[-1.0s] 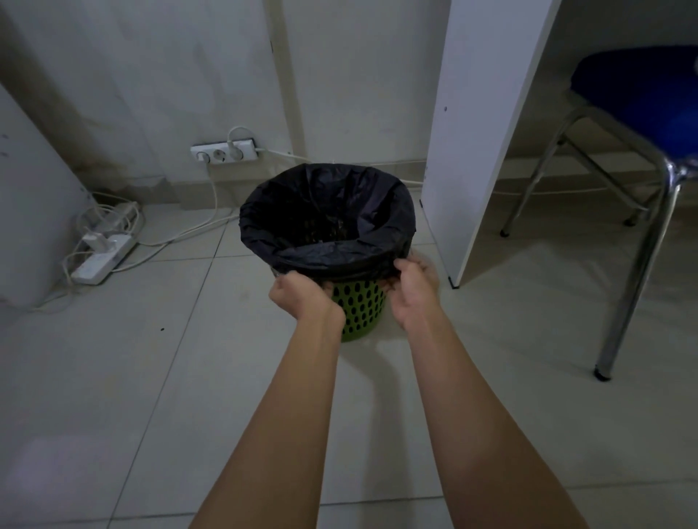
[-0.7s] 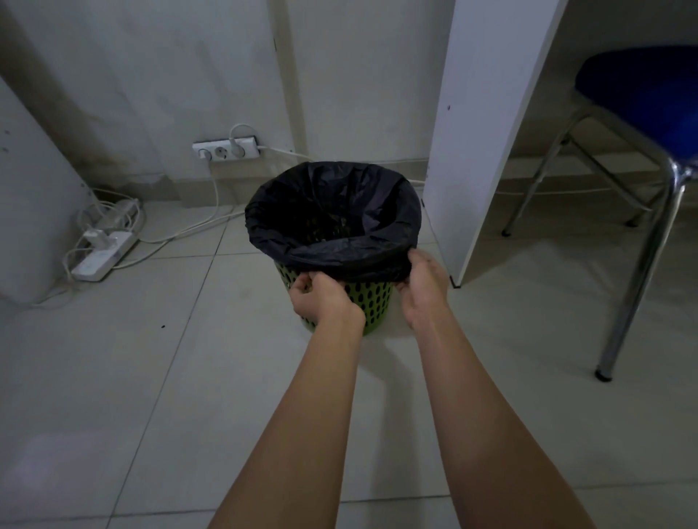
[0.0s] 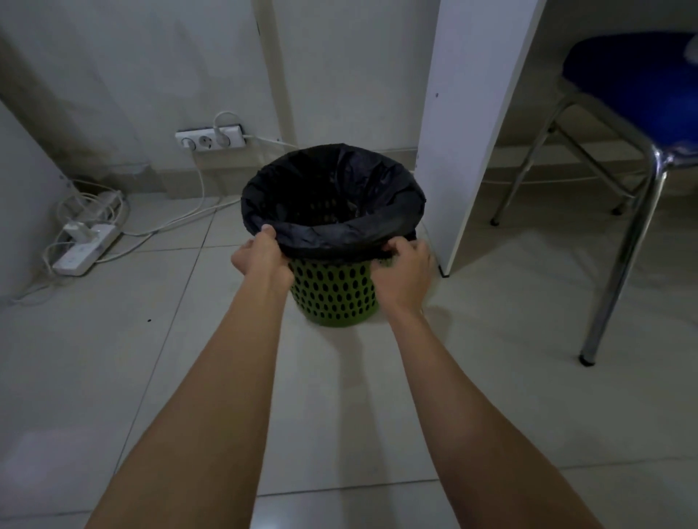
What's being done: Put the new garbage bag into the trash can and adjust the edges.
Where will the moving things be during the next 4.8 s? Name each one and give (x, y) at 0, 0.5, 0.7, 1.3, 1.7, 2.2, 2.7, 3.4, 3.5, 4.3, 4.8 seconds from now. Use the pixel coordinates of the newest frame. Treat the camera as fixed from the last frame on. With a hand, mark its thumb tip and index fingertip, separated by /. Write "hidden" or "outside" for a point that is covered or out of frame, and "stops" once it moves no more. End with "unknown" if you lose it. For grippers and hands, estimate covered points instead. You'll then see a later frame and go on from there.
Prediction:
green perforated trash can: (334, 287) (332, 294) (347, 296) (318, 293) (328, 293) (321, 296) (320, 293) (318, 294) (320, 295) (318, 291) (327, 290)
black garbage bag: (333, 201) (324, 207) (316, 209) (304, 207) (304, 207) (306, 205) (306, 204) (306, 203) (306, 202) (304, 197) (305, 195)
left hand: (276, 232)/(272, 238) (251, 223)/(261, 238) (278, 247)/(280, 257) (255, 254)/(242, 247) (299, 263)/(300, 259) (304, 270)/(301, 266) (325, 265)/(321, 268) (318, 268)/(322, 265) (323, 267)/(327, 264) (309, 235)/(306, 246) (313, 232)/(317, 239)
right hand: (375, 264)/(382, 253) (372, 223)/(401, 217) (362, 230)/(389, 232) (341, 253)/(356, 248) (329, 267)/(341, 259) (336, 268)/(348, 263) (329, 266)/(329, 276) (324, 260)/(326, 256) (326, 261)/(325, 258) (330, 243)/(322, 248) (319, 231)/(323, 239)

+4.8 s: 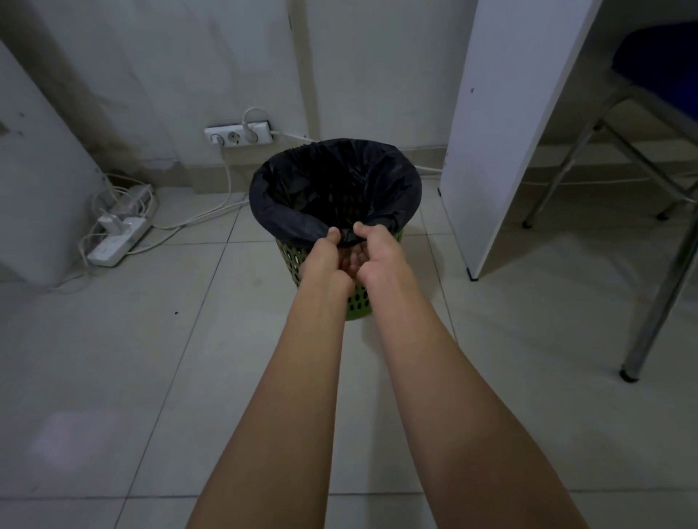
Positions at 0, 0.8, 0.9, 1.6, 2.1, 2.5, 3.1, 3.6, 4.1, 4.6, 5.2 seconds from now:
green perforated trash can: (356, 290) (358, 279) (354, 279) (348, 280) (382, 276) (351, 288) (341, 291) (359, 289) (359, 288) (383, 279) (382, 258)
black garbage bag: (336, 192) (345, 190) (347, 190) (349, 192) (357, 194) (352, 198) (345, 201) (346, 198) (348, 197) (364, 192) (380, 174)
left hand: (344, 230)/(347, 238) (337, 237)/(329, 232) (329, 235)/(323, 231) (322, 232)/(322, 238) (333, 229)/(344, 247) (310, 233)/(310, 235) (283, 210)/(290, 236) (323, 231)/(326, 246) (328, 231)/(322, 244) (346, 234)/(341, 237) (341, 214)/(337, 204)
right hand: (349, 230)/(352, 238) (361, 218)/(363, 233) (362, 226)/(367, 236) (366, 220)/(372, 240) (340, 235)/(355, 249) (376, 285)/(387, 260) (377, 271)/(377, 268) (370, 258)/(373, 257) (375, 232)/(374, 232) (417, 211)/(416, 216) (418, 203)/(424, 202)

